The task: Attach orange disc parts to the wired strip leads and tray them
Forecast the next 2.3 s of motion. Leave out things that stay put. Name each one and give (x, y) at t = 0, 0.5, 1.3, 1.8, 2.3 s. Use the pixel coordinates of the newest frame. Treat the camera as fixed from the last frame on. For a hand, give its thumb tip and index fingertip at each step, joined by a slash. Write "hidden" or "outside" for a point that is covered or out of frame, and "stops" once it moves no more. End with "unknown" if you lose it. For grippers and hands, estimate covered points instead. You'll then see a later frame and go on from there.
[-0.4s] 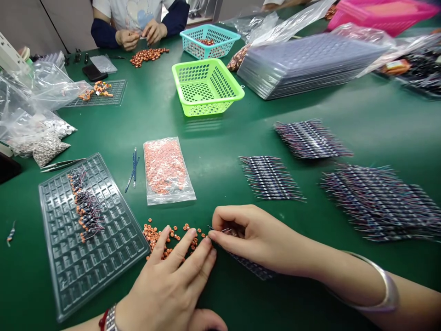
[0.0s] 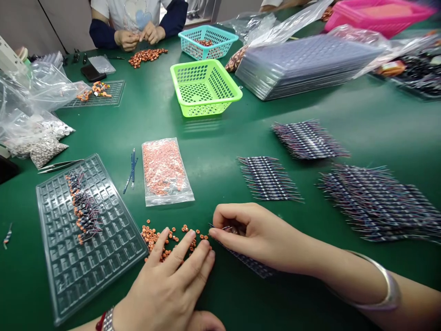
dark strip of wired circuit boards: (248, 261) (249, 263) (247, 261) (239, 267) (236, 273)
pile of small orange discs: (170, 243) (171, 245) (170, 249) stops
left hand: outside/(214, 254) (226, 330)/(219, 270) (228, 324)/(220, 294) (218, 304)/(220, 302) (217, 305)/(212, 309)

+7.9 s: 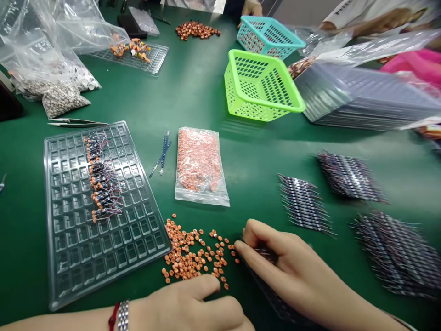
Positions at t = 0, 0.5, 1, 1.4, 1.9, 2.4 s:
dark strip of wired circuit boards: (270, 292) outside outside outside outside outside
single small wired circuit board: hidden hidden hidden hidden (256, 316) (268, 312)
left hand: outside (238, 304)/(230, 307) (267, 325)/(223, 315) (257, 304)/(215, 292) (257, 314)/(218, 293) (240, 320)/(241, 319)
right hand: (234, 239)/(263, 262) (248, 293)/(269, 302) (299, 329)/(261, 303) outside/(257, 296) outside outside/(248, 283)

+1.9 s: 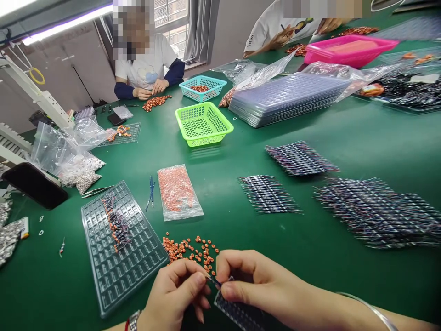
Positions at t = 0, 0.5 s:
dark strip of wired circuit boards: (238, 311) (259, 301)
left hand: (209, 277)/(207, 283) (203, 285)/(205, 285)
right hand: (215, 290)/(230, 290) (228, 281)/(210, 264)

